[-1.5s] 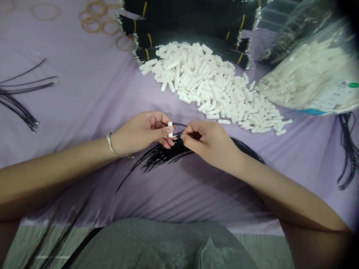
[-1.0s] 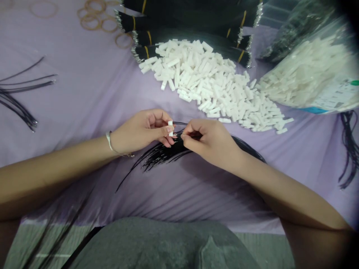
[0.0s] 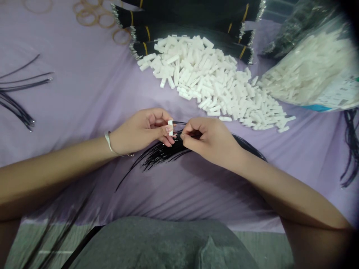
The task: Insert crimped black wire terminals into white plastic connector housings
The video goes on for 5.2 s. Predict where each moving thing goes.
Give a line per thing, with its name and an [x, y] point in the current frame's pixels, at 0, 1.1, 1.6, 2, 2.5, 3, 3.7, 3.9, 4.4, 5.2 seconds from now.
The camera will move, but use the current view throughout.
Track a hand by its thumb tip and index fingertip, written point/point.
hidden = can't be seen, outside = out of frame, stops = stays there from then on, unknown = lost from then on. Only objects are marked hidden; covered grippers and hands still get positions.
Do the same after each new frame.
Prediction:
white plastic connector housing: [171, 128] [171, 128] [171, 128] [172, 128] [171, 124] [167, 114] stops
small bunch of black crimped wires: [181, 125] [180, 125] [179, 125] [180, 124] [181, 121] [184, 115] [183, 114] [180, 116] [181, 118] [182, 119]
left hand: [175, 131]/[175, 129] [176, 130]/[175, 130] [177, 129]/[174, 129] [175, 135]/[176, 132] [175, 133]/[175, 127] [173, 116]/[170, 114] [173, 116]/[171, 115] [172, 116]/[170, 114] [173, 118]/[171, 114] [174, 117]/[172, 116]
right hand: [185, 137]/[187, 142] [182, 136]/[184, 142] [178, 136]/[179, 142] [181, 135]/[178, 140] [184, 132]/[181, 135] [181, 137]/[181, 138] [176, 136]/[176, 139] [185, 129]/[186, 133] [188, 119]/[204, 135] [189, 111]/[194, 133]

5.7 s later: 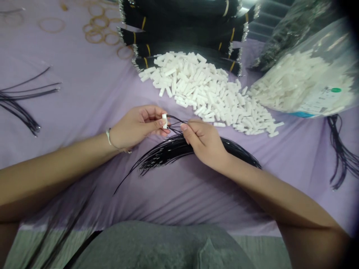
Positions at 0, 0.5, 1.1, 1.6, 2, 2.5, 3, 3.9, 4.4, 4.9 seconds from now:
white plastic connector housing: [165, 121] [166, 122] [166, 122] [165, 118] [165, 119] [165, 120] [165, 119] [167, 130] [170, 132] [169, 133]
small bunch of black crimped wires: [177, 124] [176, 122] [175, 119] [196, 126] [196, 126] [198, 125] [197, 126] [178, 125] [177, 130] [176, 130]
left hand: [171, 122]/[168, 120] [171, 124]/[169, 121] [171, 123]/[170, 121] [169, 119]/[167, 118] [169, 120]/[167, 119] [170, 120]/[168, 119] [170, 120]/[168, 119] [172, 132]/[173, 128] [173, 135]/[174, 133] [172, 134]/[173, 133]
right hand: [183, 126]/[192, 143] [180, 126]/[182, 134] [176, 131]/[175, 132] [168, 157]/[169, 158] [169, 156]/[170, 158] [172, 148]/[171, 150] [170, 161]/[170, 163] [181, 137]/[179, 137] [181, 131]/[180, 133] [181, 131]/[181, 130]

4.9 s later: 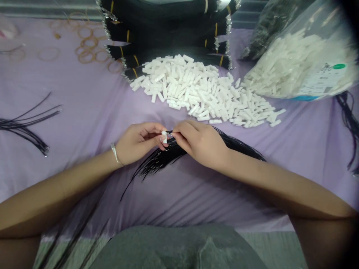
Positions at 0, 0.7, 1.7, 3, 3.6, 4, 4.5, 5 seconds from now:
left hand: [167, 138]/[168, 136] [167, 137]/[169, 135] [171, 140]/[169, 139] [169, 140]/[171, 143] [168, 137]/[171, 141] [169, 135]/[170, 139] [167, 130]/[168, 134] [168, 134]/[169, 136]
right hand: [175, 135]/[176, 133] [175, 130]/[175, 132] [171, 131]/[172, 134] [173, 133]/[174, 138] [173, 131]/[175, 137] [174, 131]/[174, 136] [183, 127]/[179, 127] [178, 130]/[188, 129]

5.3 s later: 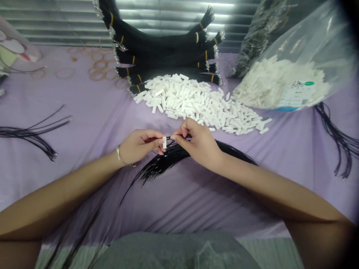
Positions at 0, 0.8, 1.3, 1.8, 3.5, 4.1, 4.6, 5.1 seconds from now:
small bunch of black crimped wires: [170, 139] [171, 139] [171, 142] [171, 141] hidden hidden outside outside
right hand: [176, 136]/[186, 136] [176, 137]/[186, 138] [174, 140]/[182, 146] [174, 141]/[177, 147] [182, 166]/[182, 140] stops

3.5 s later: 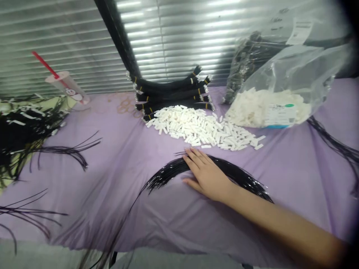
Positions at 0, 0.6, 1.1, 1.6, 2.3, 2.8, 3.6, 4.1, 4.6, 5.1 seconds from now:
white plastic connector housing: hidden hidden hidden hidden hidden [168, 137] [150, 150] [148, 151] [150, 151] [157, 166]
right hand: [184, 180]/[184, 156] [184, 181]/[184, 157] [184, 181]/[184, 157] [185, 181]/[184, 158] [171, 182]/[173, 184] [170, 180]/[171, 182] [170, 180]/[169, 180] [170, 179]/[168, 180] [169, 174]/[169, 176] [170, 171]/[174, 176]

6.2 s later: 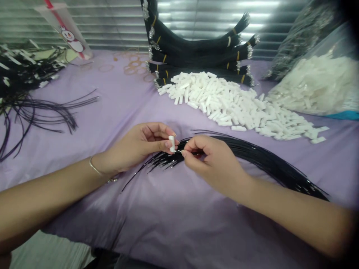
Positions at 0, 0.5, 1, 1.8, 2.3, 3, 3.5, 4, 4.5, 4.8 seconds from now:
black crimped wire: [236, 152] [232, 149] [228, 148] [228, 148] [233, 149] [237, 148] [237, 148] [238, 147] [206, 146] [195, 146]
left hand: [175, 145]/[176, 140] [179, 144]/[178, 141] [179, 143]/[178, 141] [178, 144]/[178, 141] [175, 147]/[180, 140] [174, 147]/[180, 141] [174, 148]/[178, 143] [175, 151]/[179, 147] [175, 146]/[180, 141] [175, 142]/[178, 138]
right hand: [186, 154]/[189, 160] [183, 151]/[185, 158] [184, 150]/[184, 155] [183, 151]/[183, 156] [185, 152]/[186, 157] [184, 154]/[186, 147] [183, 156]/[185, 149] [183, 156]/[185, 150] [189, 152]/[188, 143] [203, 155]/[202, 159]

